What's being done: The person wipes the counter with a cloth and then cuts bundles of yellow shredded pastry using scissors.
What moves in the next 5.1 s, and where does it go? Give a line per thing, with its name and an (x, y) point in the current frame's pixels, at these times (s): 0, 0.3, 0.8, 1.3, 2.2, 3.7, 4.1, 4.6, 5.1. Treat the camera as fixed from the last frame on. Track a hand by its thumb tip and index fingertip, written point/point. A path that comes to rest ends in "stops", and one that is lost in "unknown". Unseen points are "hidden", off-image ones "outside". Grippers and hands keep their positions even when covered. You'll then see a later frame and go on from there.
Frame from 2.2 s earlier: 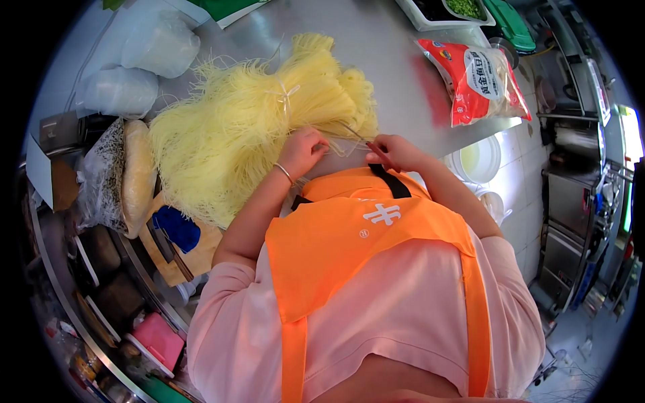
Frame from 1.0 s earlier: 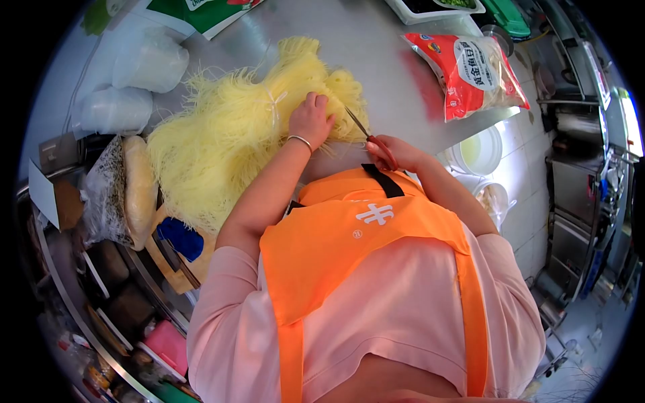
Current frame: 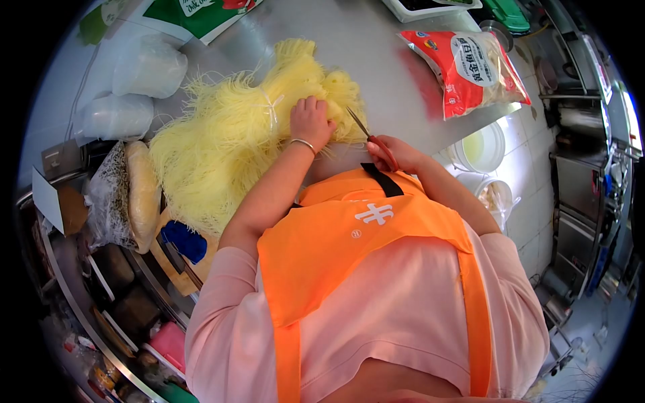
red-handled scissors: (370, 138) (369, 139) (357, 142) (352, 139) (347, 134) (333, 136) (335, 136) (336, 135) (368, 126)
left hand: (330, 117)/(324, 106) (330, 117)/(321, 108) (324, 116)/(312, 109) (323, 118)/(312, 109) (323, 122)/(311, 107) (315, 129)/(312, 111) (313, 130)/(314, 112) (314, 129)/(313, 112) (310, 149)/(321, 137)
right hand: (367, 140)/(373, 152) (365, 141)/(372, 153) (356, 146)/(363, 157) (352, 136)/(352, 156) (347, 134)/(348, 149) (331, 128)/(335, 158) (331, 129)/(340, 158) (332, 132)/(342, 157) (364, 124)/(366, 143)

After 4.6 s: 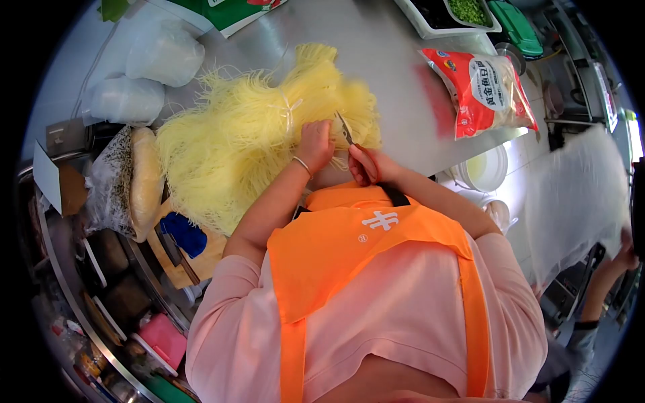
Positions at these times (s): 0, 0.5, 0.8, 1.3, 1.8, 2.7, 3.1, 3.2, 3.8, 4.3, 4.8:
red-handled scissors: (353, 146) (384, 140) (370, 152) (365, 151) (365, 144) (359, 139) (357, 142) (357, 143) (354, 145) (360, 147) (371, 147)
left hand: (329, 137)/(331, 119) (323, 156)/(336, 146) (329, 166)/(337, 154) (337, 147)/(333, 146) (333, 128)/(329, 118) (333, 119)/(329, 113) (335, 117)/(331, 111) (335, 119)/(330, 113) (334, 126)/(329, 121) stops
right hand: (350, 142)/(356, 168) (381, 138)/(380, 156) (361, 155)/(372, 161) (358, 152)/(369, 168) (361, 141)/(366, 161) (353, 136)/(358, 154) (350, 143)/(354, 154) (350, 147)/(355, 154) (347, 146)/(355, 158) (353, 150)/(360, 160) (372, 143)/(376, 165)

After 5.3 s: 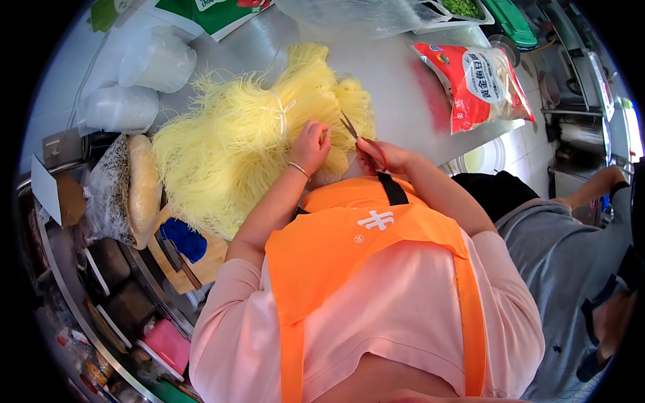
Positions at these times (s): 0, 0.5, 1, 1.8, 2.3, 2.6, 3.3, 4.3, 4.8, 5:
red-handled scissors: (360, 140) (351, 140) (350, 142) (347, 144) (370, 141) (366, 143) (356, 131) (352, 135) (347, 142) (350, 143)
left hand: (329, 131)/(327, 126) (326, 120)/(323, 107) (325, 115)/(320, 110) (329, 125)/(326, 123) (327, 132)/(325, 130) (329, 141)/(327, 139) (328, 144)/(328, 139) (332, 117)/(326, 111) (329, 131)/(323, 124) (330, 130)/(325, 121)
right hand: (356, 136)/(364, 159) (346, 142)/(351, 154) (345, 145)/(348, 155) (342, 146)/(347, 158) (368, 140)/(372, 157) (363, 139)/(370, 159) (352, 126)/(361, 149) (347, 134)/(352, 150) (341, 151)/(350, 151) (344, 149)/(351, 154)

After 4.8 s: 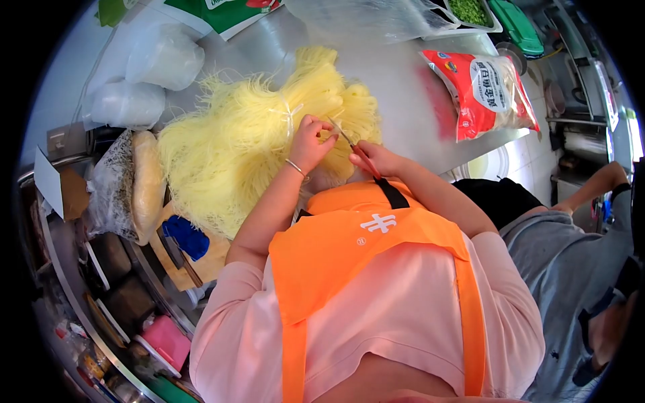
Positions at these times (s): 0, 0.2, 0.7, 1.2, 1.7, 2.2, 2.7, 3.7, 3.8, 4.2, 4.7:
red-handled scissors: (354, 147) (357, 148) (360, 153) (349, 149) (374, 138) (368, 147) (362, 145) (351, 150) stops
left hand: (336, 135)/(331, 128) (337, 134)/(332, 126) (338, 133)/(332, 121) (333, 134)/(327, 127) (334, 137)/(334, 131) (334, 127)/(331, 121) (334, 122)/(328, 115) (329, 134)/(323, 131) (325, 134)/(320, 130) stops
right hand: (347, 156)/(356, 156) (351, 154)/(357, 159) (356, 157)/(358, 162) (344, 153)/(349, 163) (369, 138)/(373, 151) (363, 147)/(369, 162) (358, 142)/(366, 161) (342, 164)/(355, 157) (340, 166)/(355, 156) (338, 163)/(357, 151) (342, 160)/(362, 150)

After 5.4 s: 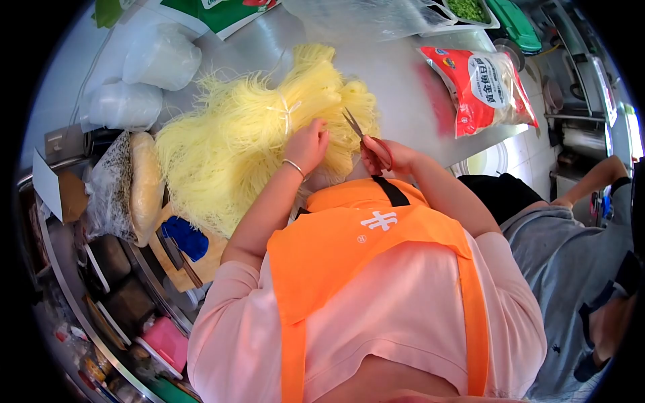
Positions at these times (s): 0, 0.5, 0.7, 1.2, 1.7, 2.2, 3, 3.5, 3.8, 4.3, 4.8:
red-handled scissors: (364, 138) (358, 133) (355, 131) (354, 131) (354, 132) (358, 141) (348, 138) (340, 138) (337, 136) (342, 137) (333, 137)
left hand: (329, 132)/(327, 128) (328, 124)/(328, 113) (329, 121)/(329, 113) (329, 107)/(322, 95) (331, 105)/(325, 97) (323, 101)/(314, 93) (314, 104)/(310, 98) (307, 110)/(307, 102) (304, 116)/(308, 107) (313, 123)/(313, 111) (317, 124)/(318, 112)
right hand: (363, 132)/(367, 157) (358, 124)/(359, 150) (355, 124)/(354, 150) (354, 125)/(351, 150) (354, 125)/(350, 151) (357, 139)/(359, 160) (348, 136)/(348, 157) (334, 147)/(338, 148) (330, 149)/(337, 146) (336, 154)/(346, 145) (326, 144)/(337, 150)

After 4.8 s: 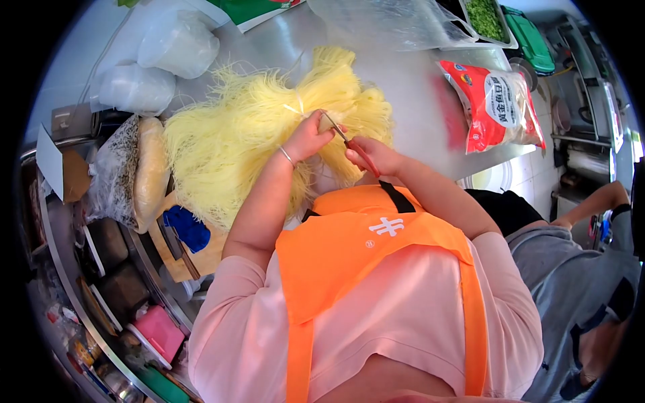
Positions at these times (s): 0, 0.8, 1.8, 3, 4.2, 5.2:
red-handled scissors: (349, 143) (358, 147) (379, 139) (395, 132) (374, 141) (378, 140)
left hand: (334, 128)/(336, 116) (340, 146)/(342, 136) (342, 104)/(340, 103) (348, 117)/(353, 111) (348, 116)/(345, 113) (342, 116)/(338, 112)
right hand: (342, 150)/(351, 155) (353, 155)/(359, 162) (375, 140)/(376, 154) (392, 132)/(393, 149) (370, 141)/(374, 157) (375, 144)/(379, 157)

